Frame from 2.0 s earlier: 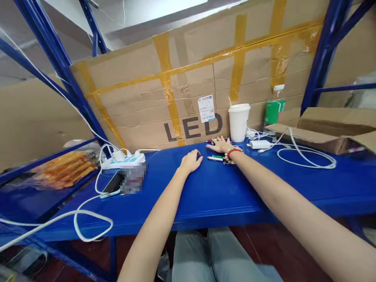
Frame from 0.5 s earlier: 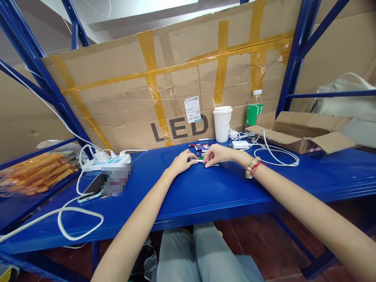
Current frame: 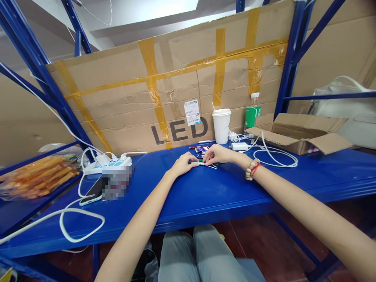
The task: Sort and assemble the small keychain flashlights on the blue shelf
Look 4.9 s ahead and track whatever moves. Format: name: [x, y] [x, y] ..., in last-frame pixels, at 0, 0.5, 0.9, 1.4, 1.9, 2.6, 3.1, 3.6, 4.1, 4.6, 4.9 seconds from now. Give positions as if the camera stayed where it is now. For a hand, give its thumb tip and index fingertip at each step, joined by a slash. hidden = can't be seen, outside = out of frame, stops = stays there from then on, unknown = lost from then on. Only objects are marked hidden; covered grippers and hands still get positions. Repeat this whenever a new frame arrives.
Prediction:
silver keychain flashlight: [199, 163] [197, 164] [199, 163] [196, 155] [195, 151] [194, 153] stops
left hand: [199, 164]/[199, 162] [202, 166]/[202, 163] [200, 164]/[201, 162] [196, 156]/[199, 158] [197, 151]/[196, 157] [194, 153]/[196, 156] [195, 150]/[195, 157] [195, 151]/[195, 159] [193, 149]/[196, 157] [193, 148]/[196, 156] [195, 152]/[195, 161]
right hand: [205, 167]/[203, 164] [202, 167]/[201, 164] [202, 167]/[201, 162] [200, 156]/[199, 156] [199, 150]/[194, 149] [196, 156]/[195, 159] [196, 155]/[191, 151] [195, 157]/[193, 161] [197, 155]/[195, 159] [196, 155]/[190, 152] [196, 159]/[194, 159]

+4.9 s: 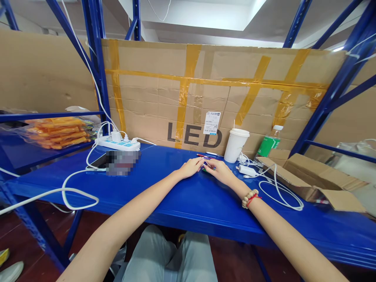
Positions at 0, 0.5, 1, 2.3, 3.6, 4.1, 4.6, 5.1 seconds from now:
silver keychain flashlight: [204, 161] [205, 161] [205, 158] [191, 152] [202, 158] [203, 157] [202, 158] [205, 159]
left hand: [205, 159]/[202, 168] [205, 160]/[202, 169] [211, 162]/[208, 163] [199, 154]/[197, 153] [201, 161]/[204, 160] [204, 162]/[205, 163] stops
right hand: [204, 166]/[201, 165] [206, 165]/[205, 168] [208, 160]/[204, 160] [200, 170]/[197, 170] [208, 158]/[205, 155] [208, 157]/[204, 155] [206, 161]/[203, 159] [206, 162]/[203, 161]

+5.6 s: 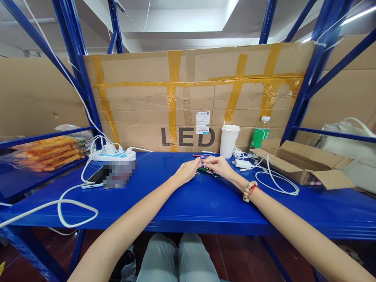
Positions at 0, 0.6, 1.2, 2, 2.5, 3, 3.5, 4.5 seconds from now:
right hand: [203, 165]/[201, 164] [203, 164]/[206, 168] [202, 160]/[205, 165] [205, 165]/[206, 165] [205, 165]/[207, 166] [205, 169]/[209, 170] [204, 167]/[209, 169] [202, 165]/[201, 161]

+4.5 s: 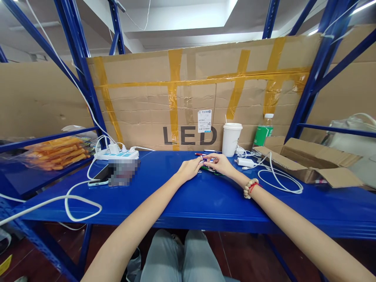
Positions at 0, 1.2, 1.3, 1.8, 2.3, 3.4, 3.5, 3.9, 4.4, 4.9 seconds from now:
silver keychain flashlight: [203, 158] [194, 158] [195, 158] [195, 156] [197, 158] [202, 156] [202, 156] [201, 157] [202, 157] [198, 158]
left hand: [203, 163]/[202, 164] [196, 161]/[195, 160] [199, 160]/[196, 161] [198, 156]/[196, 159] [201, 159]/[199, 162] [204, 159]/[205, 160] [205, 159]/[206, 161] [204, 159]/[206, 165] [204, 160]/[206, 166] [201, 159]/[199, 160]
right hand: [203, 163]/[202, 159] [201, 169]/[200, 170] [201, 167]/[200, 168] [200, 165]/[198, 158] [202, 167]/[201, 169] [205, 155]/[201, 156] [205, 156]/[200, 156] [204, 156]/[199, 157] [204, 157]/[200, 157] [201, 163]/[196, 161]

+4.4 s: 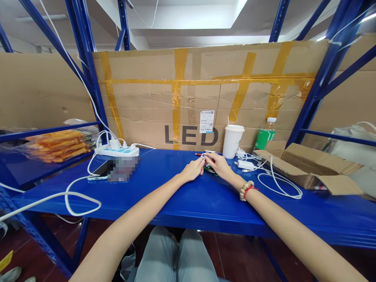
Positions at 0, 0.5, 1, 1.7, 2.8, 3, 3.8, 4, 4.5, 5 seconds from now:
left hand: [205, 160]/[206, 166] [202, 159]/[200, 160] [200, 157]/[198, 158] [200, 159]/[200, 159] [206, 161]/[206, 161] [205, 161]/[204, 165] [202, 159]/[203, 161] stops
right hand: [205, 157]/[201, 157] [202, 163]/[197, 161] [204, 159]/[197, 158] [202, 165]/[202, 169] [205, 157]/[201, 157] [205, 157]/[200, 156] [203, 158]/[198, 154] [204, 159]/[198, 153] [205, 161]/[198, 155] [204, 162]/[198, 155]

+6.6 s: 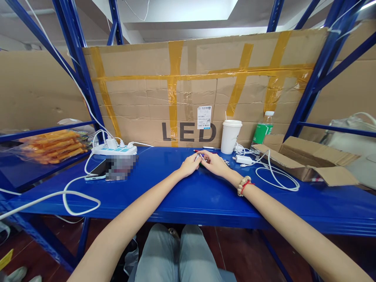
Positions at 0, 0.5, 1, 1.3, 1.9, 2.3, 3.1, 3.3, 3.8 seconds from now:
silver keychain flashlight: [198, 157] [198, 157] [198, 158] [199, 158] [199, 158] [199, 155] [194, 152] [192, 152] [180, 154]
small metal carabiner clip: hidden hidden hidden hidden hidden hidden [199, 153] [197, 155] [183, 158]

